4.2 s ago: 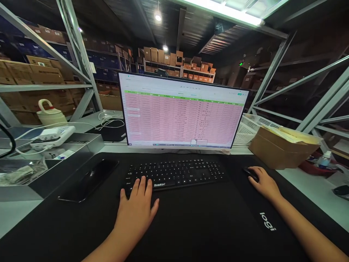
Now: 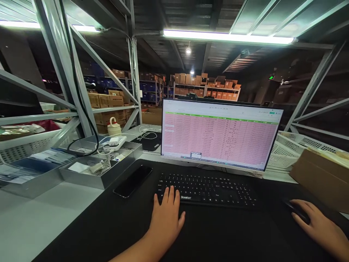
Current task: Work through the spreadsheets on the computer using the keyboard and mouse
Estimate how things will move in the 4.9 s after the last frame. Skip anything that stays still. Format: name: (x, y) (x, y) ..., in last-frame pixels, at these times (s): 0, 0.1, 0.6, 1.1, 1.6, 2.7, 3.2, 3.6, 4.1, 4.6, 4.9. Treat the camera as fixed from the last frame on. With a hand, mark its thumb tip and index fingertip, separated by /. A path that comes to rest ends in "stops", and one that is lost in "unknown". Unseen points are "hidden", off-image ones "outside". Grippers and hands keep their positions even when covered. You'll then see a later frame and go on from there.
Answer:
right hand: (294, 212)/(288, 202) (293, 212)/(288, 202) (292, 212)/(289, 202) (293, 211)/(289, 202) (295, 211)/(289, 201) (294, 205)/(292, 197) (294, 206)/(294, 197) (290, 207)/(291, 199) stops

